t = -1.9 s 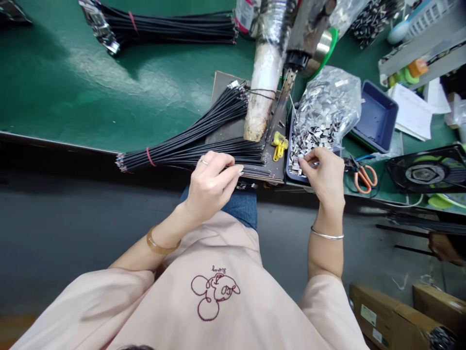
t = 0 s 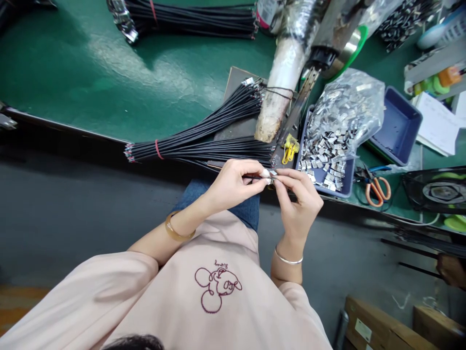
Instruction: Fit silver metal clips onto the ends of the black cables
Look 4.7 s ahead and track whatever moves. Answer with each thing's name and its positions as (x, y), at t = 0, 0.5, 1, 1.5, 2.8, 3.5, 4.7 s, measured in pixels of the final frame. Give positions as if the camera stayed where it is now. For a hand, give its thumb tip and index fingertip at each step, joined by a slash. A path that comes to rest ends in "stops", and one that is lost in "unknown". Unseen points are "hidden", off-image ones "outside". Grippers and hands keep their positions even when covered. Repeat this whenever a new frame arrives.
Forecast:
silver metal clip: (272, 173) (273, 170) (275, 168) (272, 168) (273, 164) (274, 168) (272, 176)
left hand: (267, 181)/(269, 185) (267, 182)/(266, 186) (267, 177)/(265, 181) (267, 172)/(265, 178) (266, 167)/(267, 170) (266, 172)/(267, 177) (266, 181)/(263, 188)
right hand: (278, 182)/(273, 179) (274, 178)/(272, 179) (280, 179)/(277, 176) (277, 181)/(277, 183) (274, 173)/(274, 176) stops

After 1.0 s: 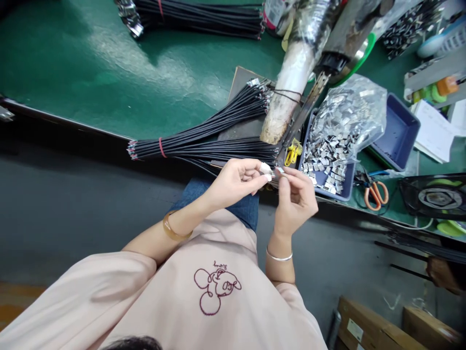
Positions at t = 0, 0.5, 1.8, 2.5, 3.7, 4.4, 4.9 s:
left hand: (271, 178)/(269, 183) (272, 174)/(269, 180) (270, 168)/(271, 171) (269, 173)/(271, 178) (269, 183)/(266, 190) (271, 168)/(269, 176) (273, 165)/(270, 172)

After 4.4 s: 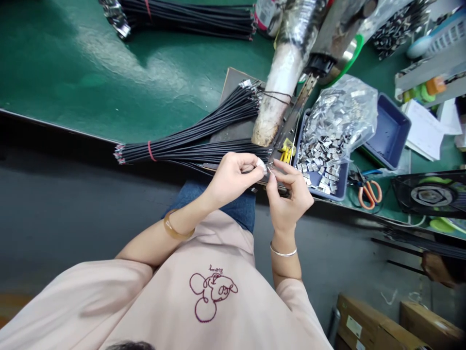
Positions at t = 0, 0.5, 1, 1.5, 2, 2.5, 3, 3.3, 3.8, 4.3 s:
silver metal clip: (269, 165) (272, 163) (271, 165) (260, 192) hidden hidden hidden hidden hidden hidden
black cable: hidden hidden hidden hidden hidden (193, 163) (192, 166) (201, 170) stops
silver metal clip: hidden hidden hidden hidden hidden hidden (323, 170) (300, 174) (268, 173) (266, 173)
left hand: (265, 170)/(263, 178) (266, 168)/(263, 174) (265, 169)/(262, 176) (252, 186)/(255, 188) (247, 158)/(249, 162) (250, 169)/(247, 177) (258, 187)/(255, 191) (264, 182)/(265, 187) (267, 181)/(264, 185) (270, 182)/(257, 192)
right hand: (272, 177)/(271, 178) (272, 177)/(273, 180) (274, 178)/(273, 180) (304, 181)/(307, 180) (318, 175)/(319, 177) (315, 173)/(315, 176) (327, 174)/(325, 177) (305, 180)/(302, 183) (271, 178)/(268, 180) (269, 183)/(265, 184)

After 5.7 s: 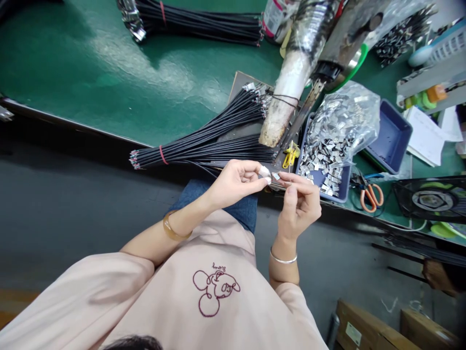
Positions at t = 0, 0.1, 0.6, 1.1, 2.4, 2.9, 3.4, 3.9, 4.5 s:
silver metal clip: (275, 176) (274, 176) (272, 179) (272, 170) (278, 165) (274, 171) (276, 166) (276, 167) (274, 171)
left hand: (273, 183)/(268, 184) (272, 184)/(266, 186) (267, 180)/(263, 183) (276, 175)/(267, 179) (273, 169)/(267, 173) (269, 175)/(269, 179) (271, 170)/(269, 175) (269, 171)/(268, 176) (268, 174)/(268, 179)
right hand: (291, 186)/(285, 186) (289, 184)/(283, 185) (277, 187)/(277, 185) (272, 183)/(272, 186) (271, 179)/(272, 184) (276, 177)/(275, 177) (276, 173)/(275, 175) (275, 175)/(275, 175) (277, 178)/(279, 181)

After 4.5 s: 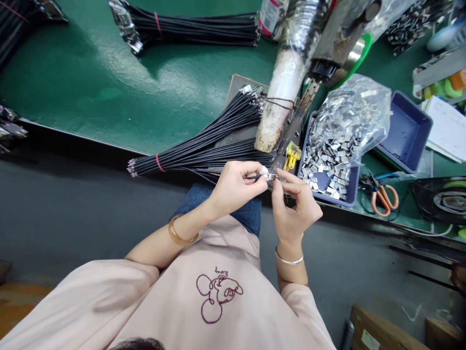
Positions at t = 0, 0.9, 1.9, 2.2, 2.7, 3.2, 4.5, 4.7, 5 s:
silver metal clip: (272, 176) (270, 187) (273, 171) (274, 169) (275, 187) (265, 212) hidden hidden hidden
silver metal clip: hidden hidden hidden hidden hidden (336, 175) (270, 179) stops
left hand: (265, 179)/(266, 185) (266, 195)/(262, 199) (270, 176)/(265, 181) (268, 173)/(267, 178) (267, 190)/(266, 196) (261, 201)/(264, 202) (275, 189)/(264, 188) (272, 189)/(265, 188) (270, 189)/(266, 189)
right hand: (275, 183)/(277, 187) (273, 192)/(270, 185) (275, 184)/(274, 184) (274, 180)/(274, 181) (319, 202)/(316, 203) (335, 180)/(335, 183) (273, 186)/(271, 186) stops

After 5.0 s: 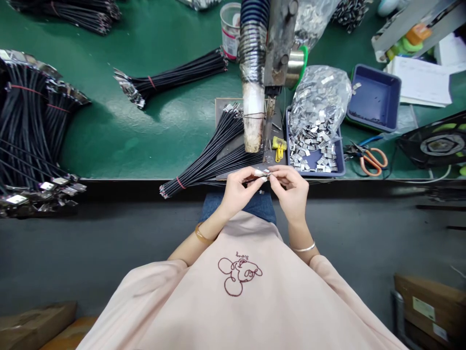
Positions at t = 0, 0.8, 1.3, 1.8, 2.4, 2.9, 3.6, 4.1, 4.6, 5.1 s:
left hand: (267, 179)/(264, 180) (266, 177)/(261, 181) (266, 179)/(260, 182) (265, 178)/(260, 182) (263, 171)/(263, 174) (262, 165)/(262, 170) (262, 170)/(263, 173) (264, 177)/(264, 179) (263, 171)/(260, 177) (264, 177)/(266, 180)
right hand: (270, 176)/(269, 178) (271, 173)/(269, 176) (275, 176)/(274, 180) (269, 181)/(269, 182) (268, 179)/(267, 180) (269, 170)/(267, 172) (268, 174)/(268, 177) (300, 167)/(300, 167) (268, 173)/(267, 175) (276, 170)/(277, 173)

